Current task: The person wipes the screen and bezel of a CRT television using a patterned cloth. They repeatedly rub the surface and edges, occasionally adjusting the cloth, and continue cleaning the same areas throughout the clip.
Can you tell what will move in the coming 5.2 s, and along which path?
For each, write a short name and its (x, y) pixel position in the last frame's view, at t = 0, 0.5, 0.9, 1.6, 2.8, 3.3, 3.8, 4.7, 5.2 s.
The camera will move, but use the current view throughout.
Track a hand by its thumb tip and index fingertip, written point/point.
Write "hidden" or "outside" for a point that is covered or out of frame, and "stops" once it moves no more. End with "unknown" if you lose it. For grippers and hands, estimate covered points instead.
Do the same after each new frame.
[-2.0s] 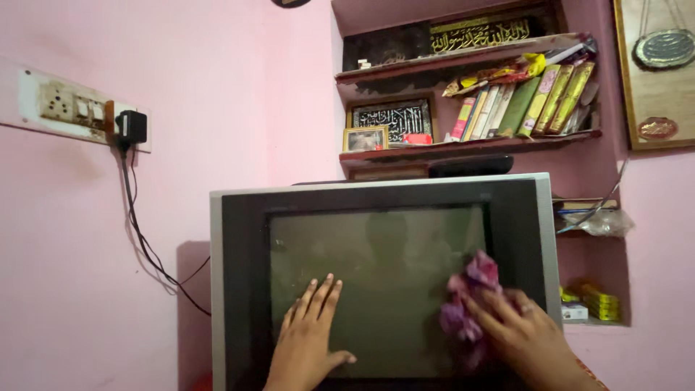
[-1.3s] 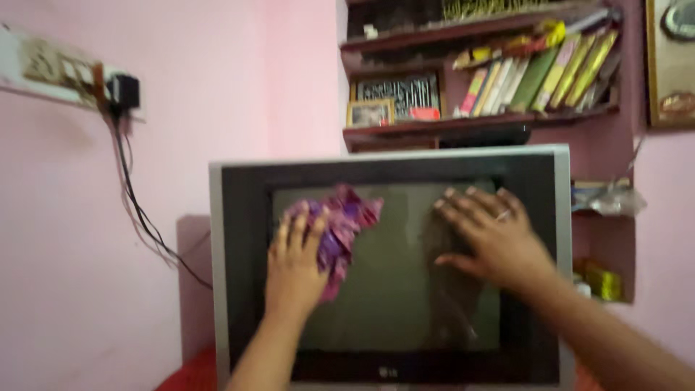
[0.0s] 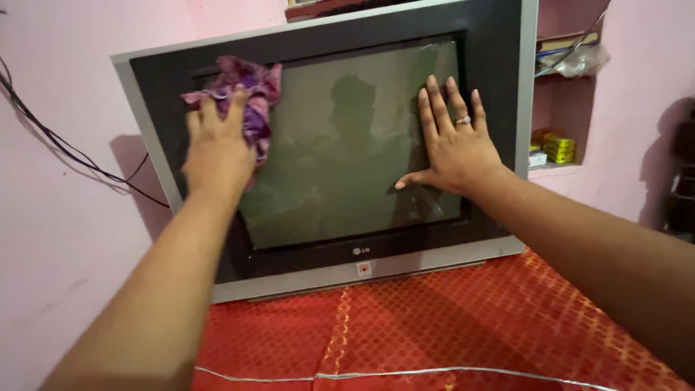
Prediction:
pink and purple patterned cloth: (241, 106) (378, 99) (220, 117) (368, 103) (241, 203) (226, 126) (240, 235) (242, 235) (220, 182)
left hand: (253, 145)/(241, 87) (380, 131)/(413, 85) (221, 136)/(228, 100) (388, 97)/(396, 88) (251, 220)/(242, 173) (234, 135)/(214, 87) (238, 247)/(239, 208) (243, 252)/(238, 211) (220, 185)/(210, 137)
right hand: (398, 184)/(427, 91) (399, 181)/(429, 101) (391, 184)/(423, 90) (393, 182)/(424, 94) (393, 186)/(425, 94) (393, 189)/(424, 96) (391, 189)/(420, 98) stops

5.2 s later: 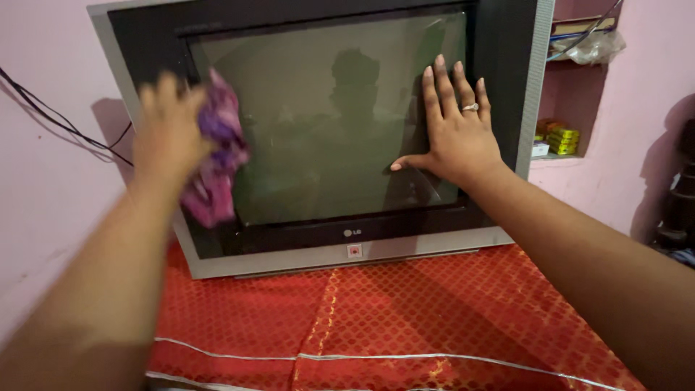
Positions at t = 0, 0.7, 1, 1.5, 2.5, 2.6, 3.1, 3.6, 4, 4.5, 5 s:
pink and purple patterned cloth: (215, 147) (273, 214) (268, 174) (292, 101) (326, 74) (330, 91) (340, 208) (373, 57) (404, 144) (332, 93) outside
left hand: (215, 151)/(205, 96) (264, 221)/(273, 186) (268, 177)/(260, 132) (310, 112)/(276, 45) (341, 75)/outside (342, 102)/(318, 30) (331, 219)/(336, 164) (386, 61)/outside (409, 146)/(405, 92) (355, 118)/(302, 17) outside
right hand: (396, 170)/(433, 70) (398, 171)/(436, 72) (397, 170)/(435, 74) (397, 169)/(435, 79) (398, 169)/(437, 79) (400, 169)/(438, 80) (399, 168)/(438, 80) (399, 164)/(443, 76) (416, 167)/(439, 82) (337, 132)/(327, 48) outside

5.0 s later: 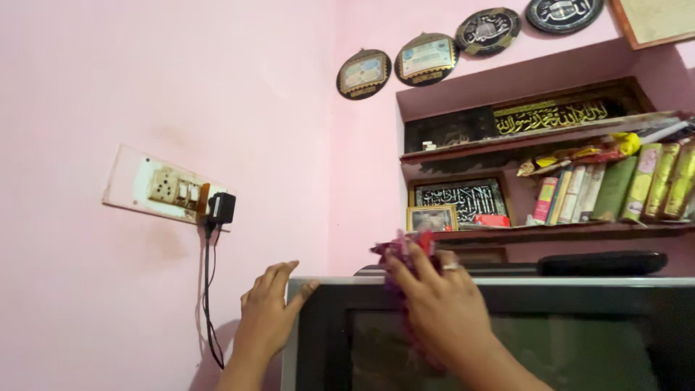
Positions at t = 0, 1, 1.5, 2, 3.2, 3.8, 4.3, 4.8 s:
pink and purple patterned cloth: (410, 277) outside (353, 314) outside (412, 324) outside outside (507, 321)
left hand: (315, 283)/(293, 267) (316, 262)/(302, 256) (308, 272)/(307, 265) (321, 278)/(306, 267) (323, 275)/(309, 268) (418, 290)/(393, 268) (411, 291)/(393, 273) (410, 292)/(392, 272)
right hand: (414, 297)/(391, 250) outside (343, 356)/(327, 334) outside (414, 372)/(397, 346) outside outside (505, 367)/(489, 339)

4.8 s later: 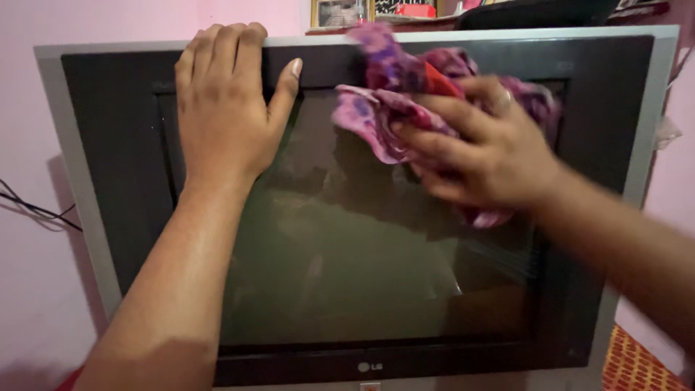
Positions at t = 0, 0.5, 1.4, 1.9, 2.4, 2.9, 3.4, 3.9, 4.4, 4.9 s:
pink and purple patterned cloth: (429, 109) (436, 312) (497, 243) (501, 273) (359, 324) (253, 341) (514, 315) (363, 274) (211, 137) (244, 322)
left hand: (289, 72)/(256, 37) (289, 76)/(256, 43) (284, 77)/(250, 44) (273, 101)/(227, 36) (199, 206)/(172, 156) (172, 221)/(155, 167) (176, 218)/(159, 168) (168, 226)/(147, 172) (166, 250)/(139, 193) (137, 258)/(120, 195)
right hand: (416, 168)/(402, 135) (512, 356)/(464, 354) (508, 272)/(474, 268) (506, 320)/(477, 299) (378, 378)/(354, 368) outside/(269, 387) (544, 364)/(526, 357) (366, 321)/(347, 309) (174, 202)/(164, 151) (228, 360)/(220, 332)

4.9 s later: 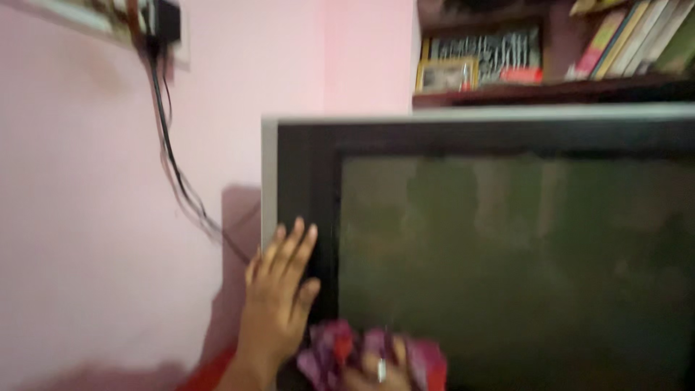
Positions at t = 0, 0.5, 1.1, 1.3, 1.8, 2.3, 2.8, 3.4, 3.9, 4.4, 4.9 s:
pink and purple patterned cloth: (367, 356) (378, 192) (383, 361) (386, 260) (416, 195) (571, 227) (441, 202) outside (531, 185) outside outside
left hand: (318, 280)/(309, 231) (319, 279)/(311, 232) (318, 286)/(308, 236) (314, 281)/(304, 234) (325, 270)/(298, 229) (410, 237)/(396, 196) (401, 240)/(380, 196) (474, 314)/(435, 178) (479, 316)/(459, 175) (481, 324)/(464, 176) (480, 321)/(454, 173)
right hand: (351, 388)/(348, 360) (350, 231)/(354, 198) outside (368, 299)/(351, 261) (391, 239)/(386, 201) (535, 261)/(524, 222) (414, 244)/(413, 209) (648, 261)/(656, 214) (514, 220)/(494, 185) outside outside/(687, 291)

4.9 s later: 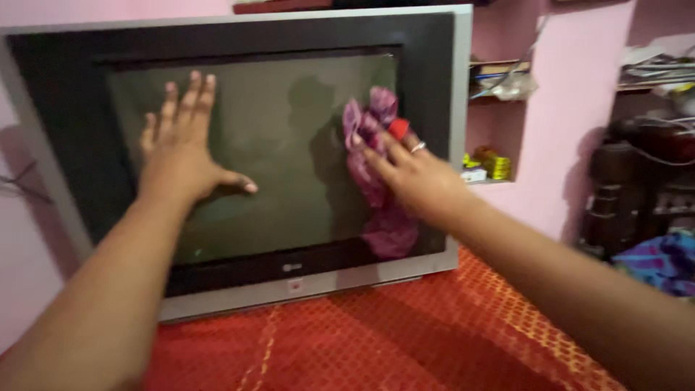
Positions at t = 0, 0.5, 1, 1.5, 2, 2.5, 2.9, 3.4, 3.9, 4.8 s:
pink and purple patterned cloth: (380, 168) (370, 165) (367, 116) (367, 191) (364, 90) (363, 152) (371, 218) (337, 239) (275, 268) (293, 172)
left hand: (256, 197)/(208, 77) (253, 187)/(204, 77) (270, 202)/(229, 86) (314, 201)/(303, 83) (313, 208)/(303, 90) (304, 194)/(300, 90) (317, 205)/(299, 91) (314, 201)/(299, 88) (313, 199)/(297, 90) (324, 177)/(296, 126)
right hand: (404, 186)/(364, 144) (390, 177)/(366, 154) (389, 136)/(368, 93) (388, 200)/(366, 180) (379, 110)/(381, 50) (377, 163)/(390, 117) (392, 222)/(392, 189) (355, 242)/(345, 209) (286, 253)/(261, 235) (271, 145)/(303, 108)

